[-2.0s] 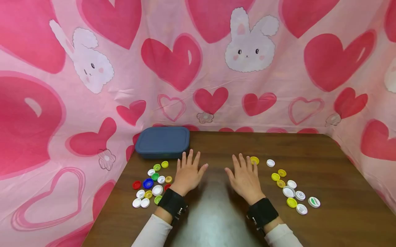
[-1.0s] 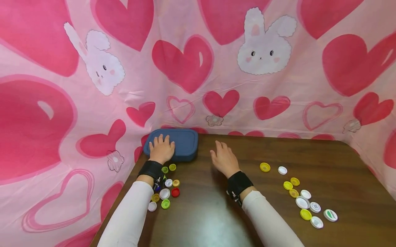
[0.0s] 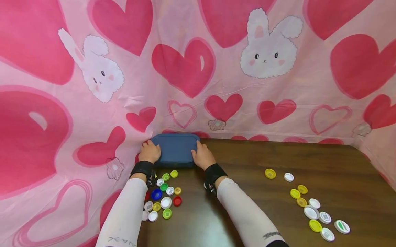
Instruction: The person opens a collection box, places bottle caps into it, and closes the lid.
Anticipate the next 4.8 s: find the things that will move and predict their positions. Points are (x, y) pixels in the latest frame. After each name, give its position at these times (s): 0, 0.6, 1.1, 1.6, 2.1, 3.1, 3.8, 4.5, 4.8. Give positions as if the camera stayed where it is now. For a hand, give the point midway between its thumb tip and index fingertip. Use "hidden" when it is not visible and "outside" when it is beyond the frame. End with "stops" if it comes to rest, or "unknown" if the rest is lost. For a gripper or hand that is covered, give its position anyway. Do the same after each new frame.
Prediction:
dark blue plastic box: (175, 157) (180, 158) (193, 158) (206, 159) (216, 163) (228, 181) (232, 199) (235, 210) (236, 213)
dark blue box lid: (174, 148) (180, 148) (193, 148) (205, 150) (216, 153) (227, 171) (231, 189) (235, 201) (236, 204)
left hand: (149, 145) (154, 143) (167, 143) (180, 145) (190, 148) (199, 165) (200, 181) (201, 193) (202, 196)
right hand: (192, 146) (197, 146) (212, 146) (227, 148) (238, 151) (252, 171) (262, 188) (268, 202) (271, 206)

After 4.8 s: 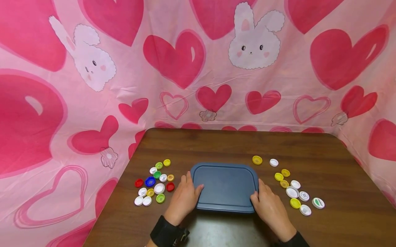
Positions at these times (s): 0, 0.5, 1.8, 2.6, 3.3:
left hand: (194, 181) (194, 181) (195, 181) (196, 167) (196, 165)
right hand: (256, 188) (256, 189) (258, 189) (232, 210) (228, 214)

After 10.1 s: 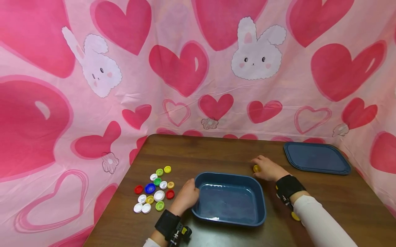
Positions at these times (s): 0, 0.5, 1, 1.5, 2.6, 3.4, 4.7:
yellow bottle cap: (256, 168) (256, 169) (255, 169) (257, 167) (245, 183) hidden (246, 195)
right hand: (250, 171) (250, 173) (251, 174) (253, 171) (241, 187) (239, 199) (239, 189)

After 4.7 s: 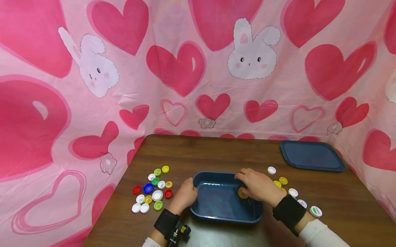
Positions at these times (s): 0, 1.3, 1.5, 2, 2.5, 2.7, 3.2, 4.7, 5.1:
white bottle cap: (272, 170) (269, 169) (269, 169) (267, 165) (249, 177) (244, 185) (241, 204) (245, 207) (245, 207)
right hand: (237, 186) (265, 171) (266, 171) (263, 170) (245, 182) (240, 190) (237, 211) (244, 182) (266, 174)

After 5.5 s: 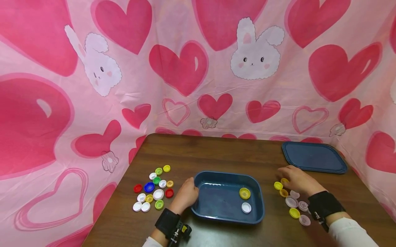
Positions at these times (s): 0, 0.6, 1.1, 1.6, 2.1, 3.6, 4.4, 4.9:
yellow bottle cap: (285, 182) (285, 181) (283, 180) (282, 175) (257, 177) (247, 208) stops
right hand: (279, 180) (279, 185) (280, 185) (277, 180) (254, 183) (241, 203) (266, 180) (269, 188)

